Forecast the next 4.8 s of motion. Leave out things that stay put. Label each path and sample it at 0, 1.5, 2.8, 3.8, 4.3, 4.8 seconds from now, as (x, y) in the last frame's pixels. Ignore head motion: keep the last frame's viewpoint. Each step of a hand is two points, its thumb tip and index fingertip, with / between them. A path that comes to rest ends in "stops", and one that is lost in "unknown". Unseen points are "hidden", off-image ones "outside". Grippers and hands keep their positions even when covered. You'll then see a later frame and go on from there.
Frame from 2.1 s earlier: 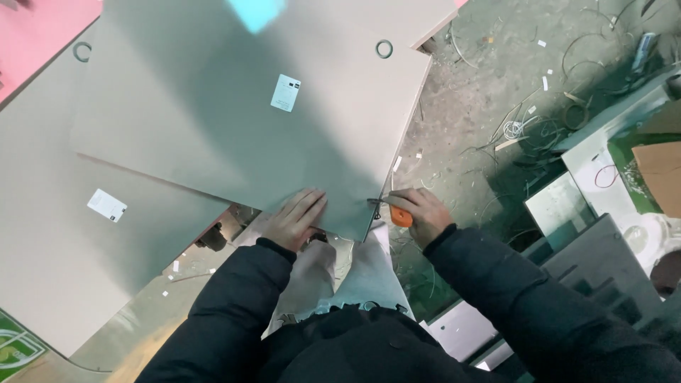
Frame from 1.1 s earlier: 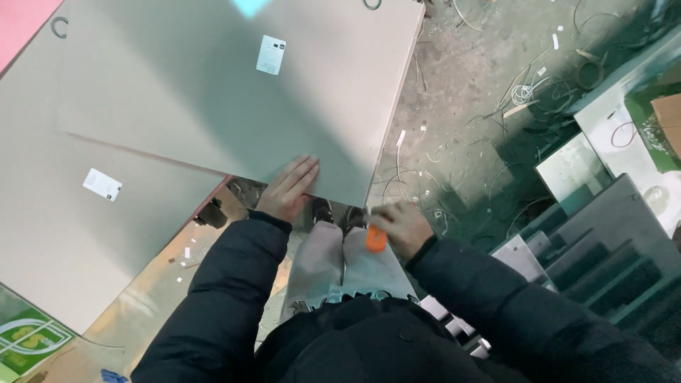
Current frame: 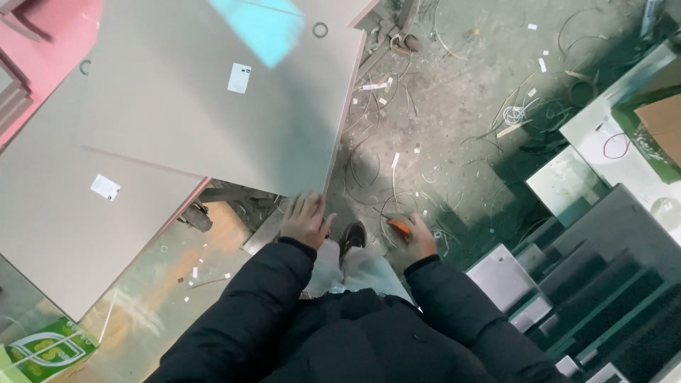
orange-handled edge trimming tool: (399, 228) (430, 206) (403, 58) (388, 54) (387, 56) (412, 87)
left hand: (336, 216)/(323, 200) (367, 194)/(372, 170) (360, 53)/(334, 29) (371, 77)/(359, 41) (370, 75)/(361, 44) (369, 73)/(357, 40)
right hand: (390, 220)/(394, 217) (432, 189)/(443, 192) (401, 62)/(398, 65) (399, 61)/(405, 69) (397, 63)/(402, 72) (416, 93)/(422, 98)

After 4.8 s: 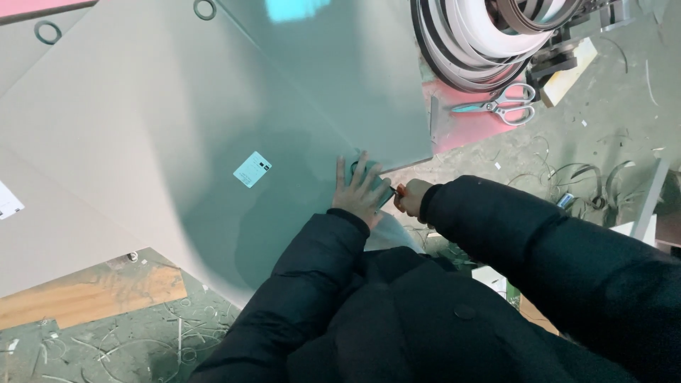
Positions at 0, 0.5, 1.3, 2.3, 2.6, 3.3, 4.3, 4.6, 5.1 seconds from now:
orange-handled edge trimming tool: (400, 196) (419, 201) (395, 212) (394, 213) (391, 211) (393, 207) (387, 204) (408, 217) (462, 182)
left hand: (382, 210)/(389, 179) (364, 198)/(377, 168) (363, 217)/(374, 191) (365, 215)/(375, 195) (363, 215)/(375, 196) (365, 204)/(377, 182) (371, 201)/(377, 190) (371, 201)/(376, 191) (360, 200)/(372, 186)
right hand: (401, 204)/(403, 209) (422, 209)/(421, 213) (400, 224)/(399, 231) (393, 223)/(402, 231) (392, 220)/(400, 224) (396, 209)/(399, 221) (387, 213)/(396, 217) (403, 224)/(411, 225) (459, 193)/(461, 183)

